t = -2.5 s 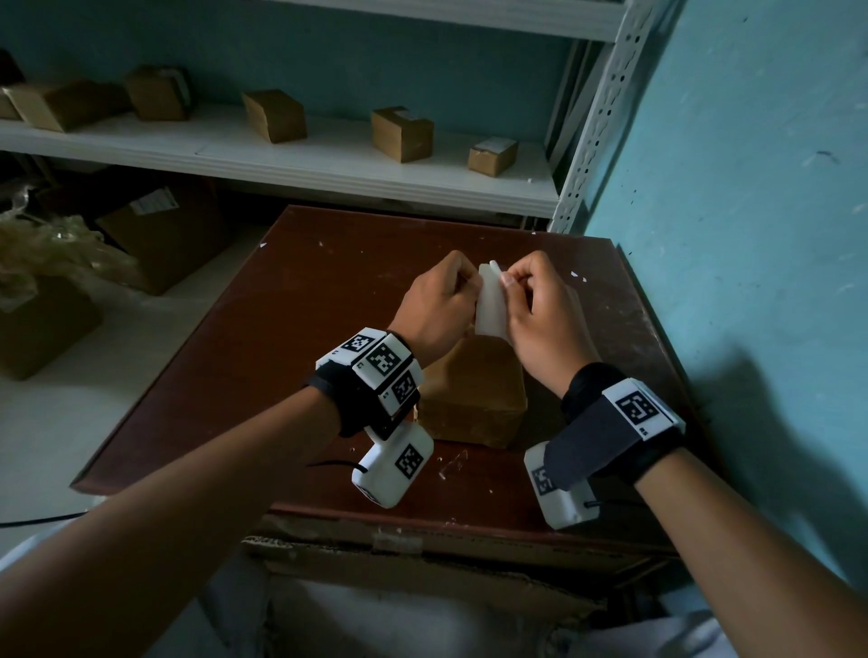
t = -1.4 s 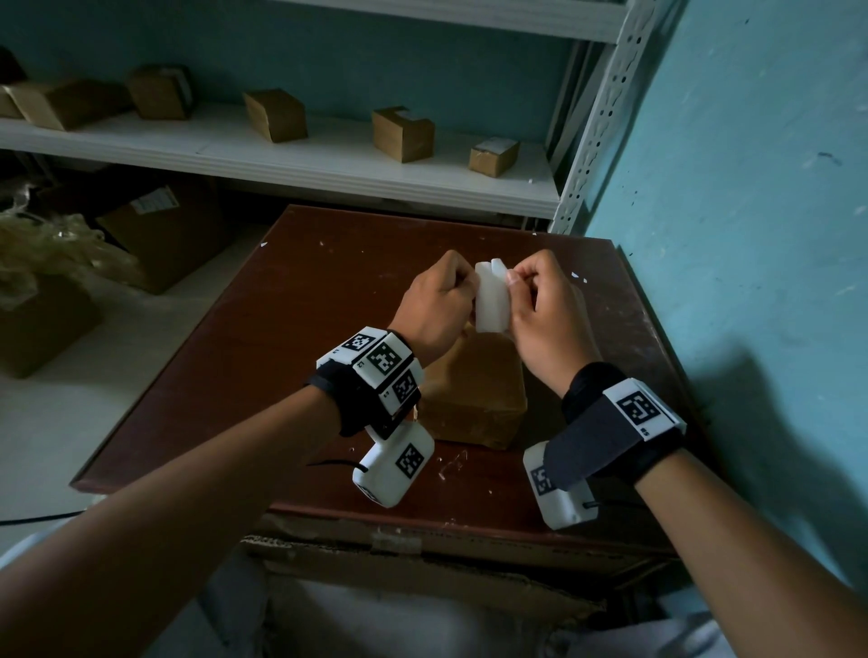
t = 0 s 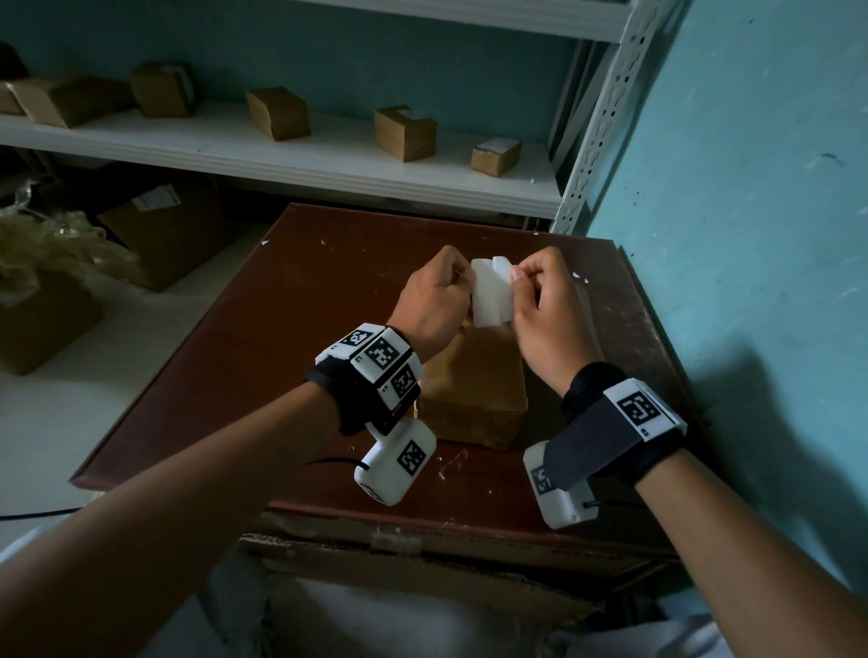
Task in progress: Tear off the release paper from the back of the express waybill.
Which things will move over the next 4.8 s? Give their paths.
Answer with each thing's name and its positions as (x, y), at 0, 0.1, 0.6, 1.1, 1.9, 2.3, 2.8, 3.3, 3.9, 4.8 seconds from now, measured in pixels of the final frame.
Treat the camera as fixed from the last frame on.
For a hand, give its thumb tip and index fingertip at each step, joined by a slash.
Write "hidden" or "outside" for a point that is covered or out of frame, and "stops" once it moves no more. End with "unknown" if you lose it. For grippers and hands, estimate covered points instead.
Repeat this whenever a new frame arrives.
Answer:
left hand: (467, 268)/(473, 275) (468, 267)/(473, 277) (478, 258)/(482, 288) (478, 263)/(477, 293) (475, 262)/(474, 288) (475, 261)/(473, 287) stops
right hand: (516, 269)/(516, 273) (517, 270)/(518, 273) (518, 269)/(523, 274) (519, 268)/(522, 273) (519, 264)/(522, 270) (520, 264)/(524, 270) (524, 264)/(527, 269) (527, 262)/(529, 268) (531, 261)/(532, 266) (534, 261)/(535, 266)

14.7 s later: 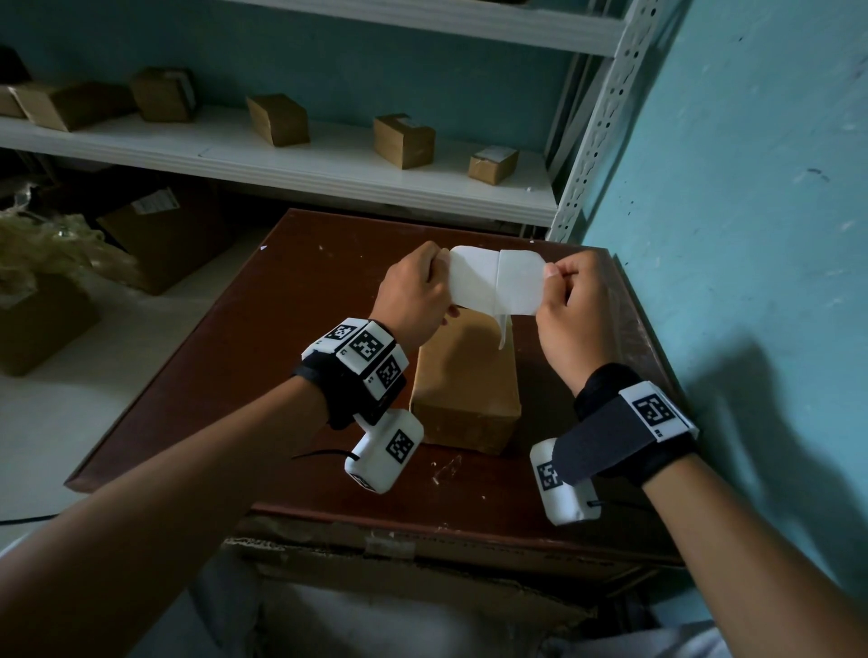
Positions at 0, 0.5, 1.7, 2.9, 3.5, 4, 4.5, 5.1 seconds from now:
left hand: (447, 250)/(451, 270) (446, 249)/(451, 268) (445, 248)/(450, 267) (443, 246)/(447, 262) (437, 244)/(443, 262) stops
right hand: (550, 265)/(551, 269) (552, 264)/(554, 270) (557, 261)/(561, 266) (560, 262)/(566, 266) (566, 263)/(568, 268) (570, 263)/(574, 265) stops

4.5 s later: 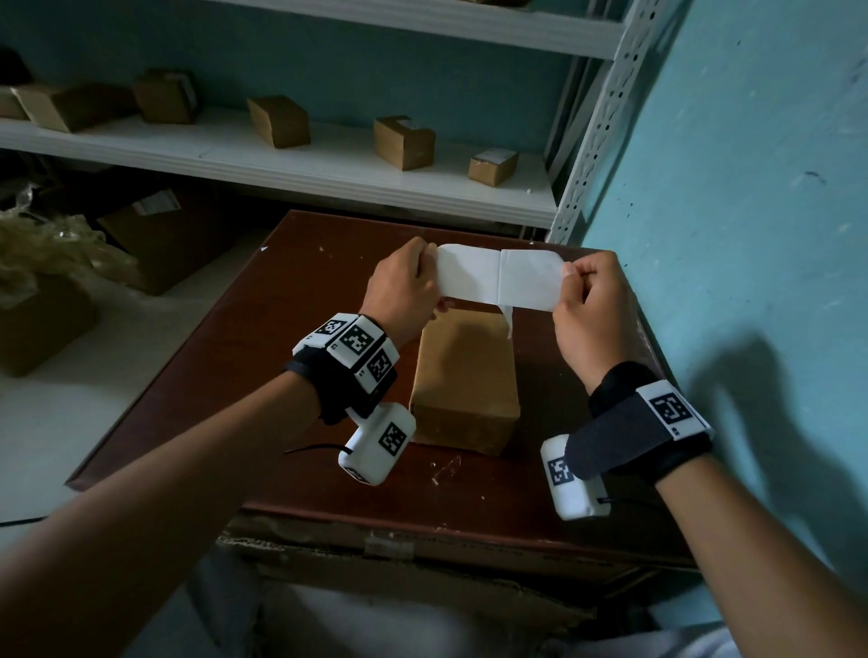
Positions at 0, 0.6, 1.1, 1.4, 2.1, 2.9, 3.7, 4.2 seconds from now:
left hand: (436, 244)/(440, 263) (435, 242)/(438, 260) (432, 242)/(435, 259) (430, 241)/(433, 260) (425, 240)/(430, 258) (422, 238)/(426, 260) stops
right hand: (571, 265)/(575, 267) (575, 263)/(577, 268) (574, 264)/(574, 270) (576, 263)/(575, 271) (582, 264)/(583, 271) (583, 264)/(583, 271) stops

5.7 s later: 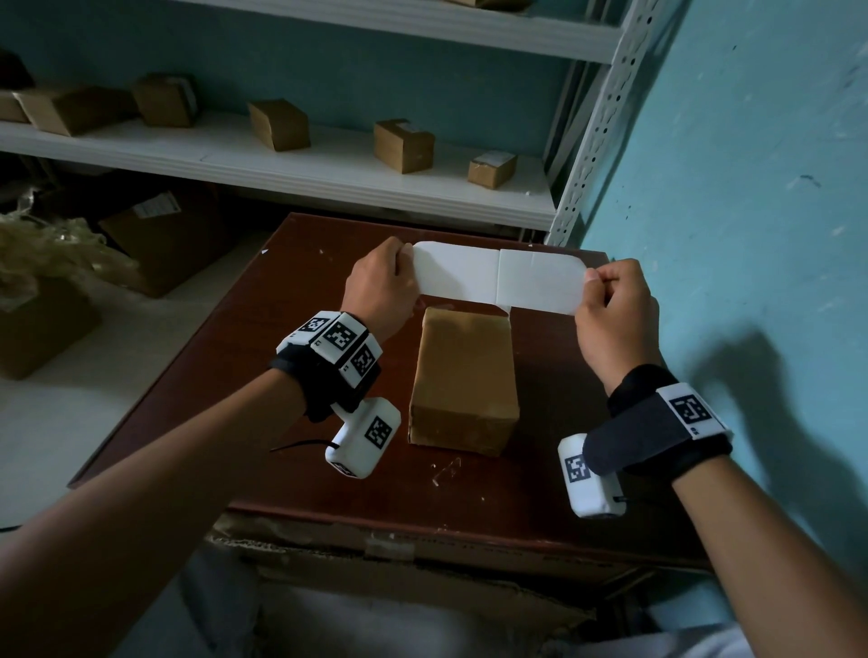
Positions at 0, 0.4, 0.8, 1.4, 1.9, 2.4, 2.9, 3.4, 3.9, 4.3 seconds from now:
left hand: (408, 242)/(413, 260) (402, 240)/(409, 257) (386, 235)/(394, 258) (386, 238)/(392, 255) (381, 238)/(388, 257) stops
right hand: (593, 269)/(591, 277) (597, 271)/(594, 279) (603, 274)/(599, 284) stops

